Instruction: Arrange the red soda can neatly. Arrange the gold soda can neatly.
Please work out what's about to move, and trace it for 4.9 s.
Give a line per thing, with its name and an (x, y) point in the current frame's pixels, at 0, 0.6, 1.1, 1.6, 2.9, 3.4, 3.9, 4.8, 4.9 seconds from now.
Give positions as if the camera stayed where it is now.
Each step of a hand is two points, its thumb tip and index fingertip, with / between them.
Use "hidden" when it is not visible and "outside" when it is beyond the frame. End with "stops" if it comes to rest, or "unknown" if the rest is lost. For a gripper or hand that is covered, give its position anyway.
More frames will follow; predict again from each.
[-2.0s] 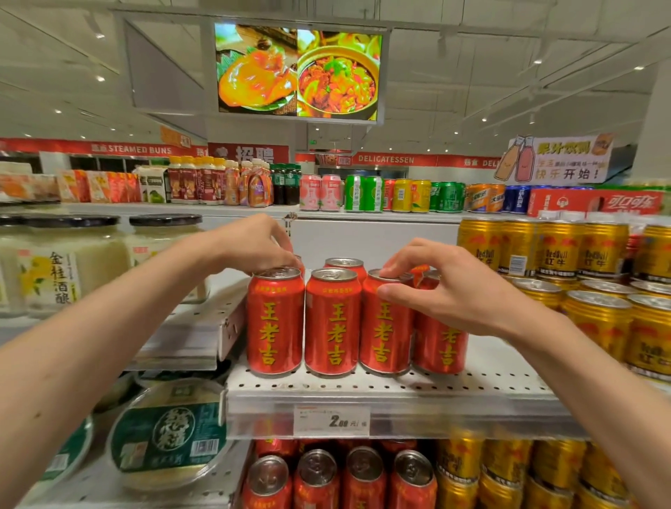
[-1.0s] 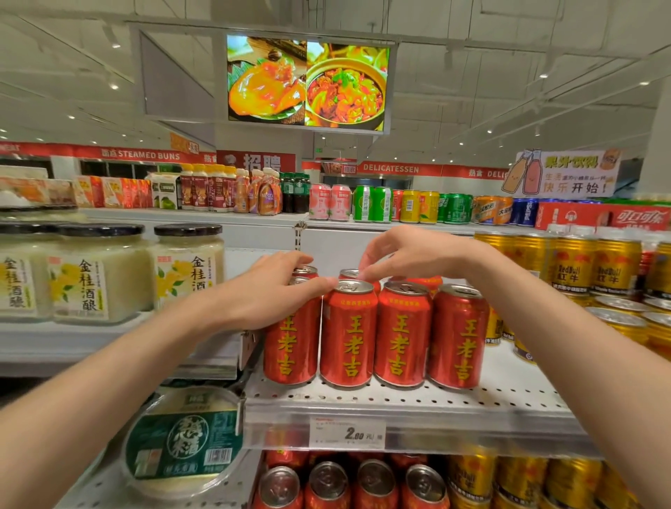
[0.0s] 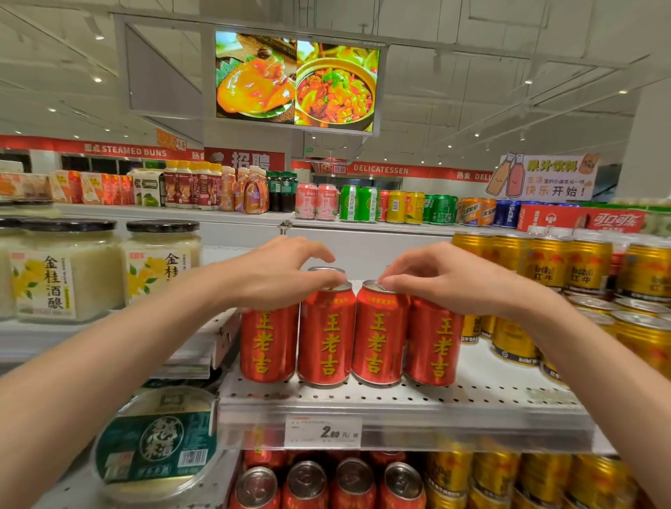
red Wanglaoji can: (404, 283) (399, 278) (369, 282) (369, 277) stops
left hand: (348, 271)/(339, 258) (349, 275)/(340, 275) (350, 276)/(339, 277) (352, 282)/(338, 279) (298, 496)/(301, 440) outside outside (534, 335)/(520, 295) (535, 330)/(521, 294)
right hand: (381, 279)/(378, 284) (384, 278)/(389, 267) (354, 265)/(364, 269) (405, 301)/(401, 278) outside/(477, 477) outside outside (611, 318)/(587, 313) (605, 319)/(586, 319)

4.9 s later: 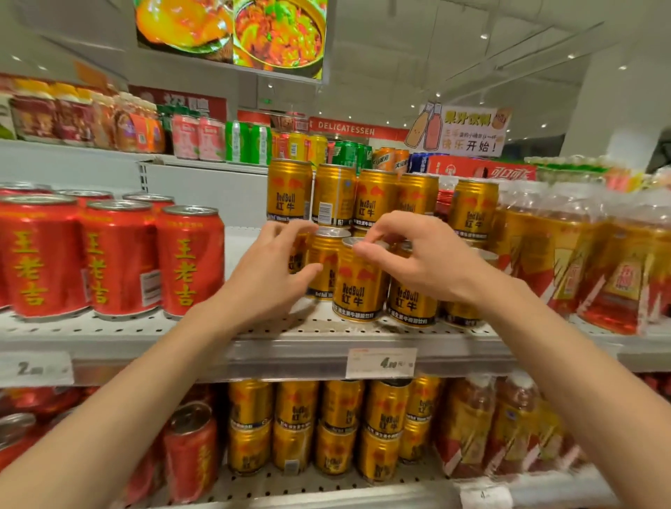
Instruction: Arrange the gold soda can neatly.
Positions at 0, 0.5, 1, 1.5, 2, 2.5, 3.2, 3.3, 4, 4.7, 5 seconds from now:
gold Red Bull can: (325, 262) (321, 265) (301, 274) (287, 274) (286, 275) (286, 280) (288, 277) (287, 278) (286, 280) (272, 258) (272, 258)
gold Red Bull can: (360, 279) (360, 280) (360, 280) (362, 280) (341, 204) (290, 204) stops
gold Red Bull can: (412, 294) (412, 294) (412, 294) (412, 294) (412, 294) (412, 294) (417, 287) (417, 286) (338, 276) (340, 275) (344, 275)
gold Red Bull can: hidden hidden hidden hidden (386, 267) (386, 267) (386, 267) (386, 267) (386, 267) (386, 267) (404, 270)
left hand: (323, 262)/(320, 225) (329, 262)/(322, 232) (318, 279)/(291, 225) (299, 278)/(279, 219) (294, 282)/(280, 223) (295, 279)/(251, 216) (313, 273)/(273, 222) (313, 277)/(282, 229) (303, 278)/(283, 227) (299, 280)/(254, 204) (342, 268)/(340, 232)
right hand: (358, 243)/(365, 249) (362, 242)/(371, 254) (364, 240)/(369, 252) (357, 259)/(367, 248) (341, 173)/(350, 166) (292, 165)/(295, 163) (383, 259)/(389, 239) (390, 277)/(394, 240) (325, 261)/(325, 239) (378, 226)/(374, 210) (392, 259)/(401, 240)

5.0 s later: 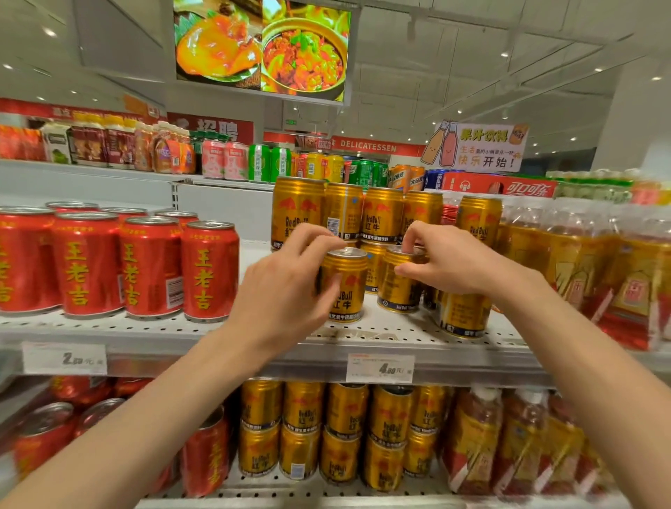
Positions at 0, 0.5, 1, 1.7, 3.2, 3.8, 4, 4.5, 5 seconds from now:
gold Red Bull can: (402, 279) (388, 285) (390, 287) (396, 289) (393, 296) (393, 288) stops
gold Red Bull can: (463, 302) (463, 302) (463, 302) (456, 295) (433, 287) stops
left hand: (342, 276)/(341, 243) (353, 282)/(351, 259) (356, 282)/(352, 257) (413, 281)/(413, 252) (443, 281)/(437, 248) (414, 287)/(400, 250) (412, 286)/(401, 248) (412, 283)/(404, 245) (409, 285)/(405, 243)
right hand: (393, 270)/(402, 252) (373, 266)/(398, 260) (397, 259)/(397, 248) (442, 269)/(457, 266) (468, 278)/(469, 259) (465, 287)/(479, 263) (459, 283)/(471, 256) (438, 284)/(440, 256) (441, 294)/(451, 245)

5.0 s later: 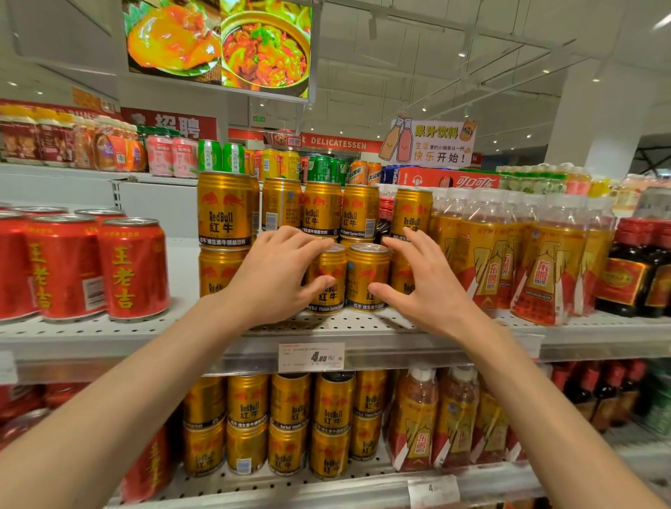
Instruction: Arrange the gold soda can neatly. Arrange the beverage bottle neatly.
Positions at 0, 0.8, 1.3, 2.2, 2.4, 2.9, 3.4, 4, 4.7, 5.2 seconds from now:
amber Dongpeng drink bottle: (548, 262) (548, 262) (548, 262) (548, 262) (548, 262) (554, 261) (552, 264) (554, 260) (554, 261) (535, 260)
left hand: (339, 276)/(337, 235) (333, 455)/(335, 426) (464, 431)/(459, 409) (515, 278)/(493, 235) (519, 244)/(498, 182) (526, 222)/(512, 184) (523, 209)/(507, 185) (516, 206)/(496, 192) (519, 254)/(488, 191) (509, 271)/(470, 218)
right hand: (371, 283)/(383, 237) (442, 462)/(442, 436) (541, 443)/(532, 429) (592, 260)/(609, 230) (547, 235)/(584, 183) (557, 243)/(574, 184) (556, 240)/(571, 191) (559, 239)/(572, 191) (557, 233)/(569, 191) (545, 227)/(553, 187)

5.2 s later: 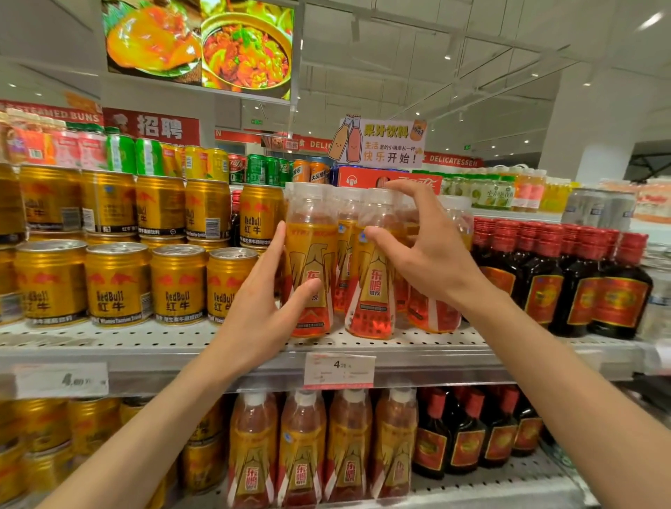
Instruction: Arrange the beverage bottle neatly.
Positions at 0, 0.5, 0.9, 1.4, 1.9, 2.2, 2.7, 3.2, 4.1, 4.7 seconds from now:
amber Dongpeng drink bottle: (310, 262) (310, 262) (310, 262) (311, 261) (312, 292) (312, 292) (312, 292) (312, 292) (310, 260) (307, 260)
amber Dongpeng drink bottle: (375, 267) (368, 264) (362, 262) stops
amber Dongpeng drink bottle: (440, 273) (440, 273) (440, 273) (440, 273) (462, 268) (464, 263) (432, 264) (431, 267) (419, 261) (406, 265)
left hand: (320, 279)/(283, 216) (319, 280)/(284, 217) (313, 275)/(279, 215) (312, 277)/(282, 216) (370, 218)/(365, 183) (369, 219)/(364, 182) (366, 218)/(362, 182) (368, 219)/(364, 184) (325, 285)/(281, 229) (321, 283)/(271, 229)
right hand: (369, 228)/(386, 181) (358, 268)/(394, 221) (354, 275)/(390, 239) (359, 281)/(387, 244) (431, 225)/(446, 185) (439, 217)/(439, 188) (399, 217)/(428, 180) (406, 269)/(436, 215) (407, 288)/(433, 252) (399, 296)/(438, 256)

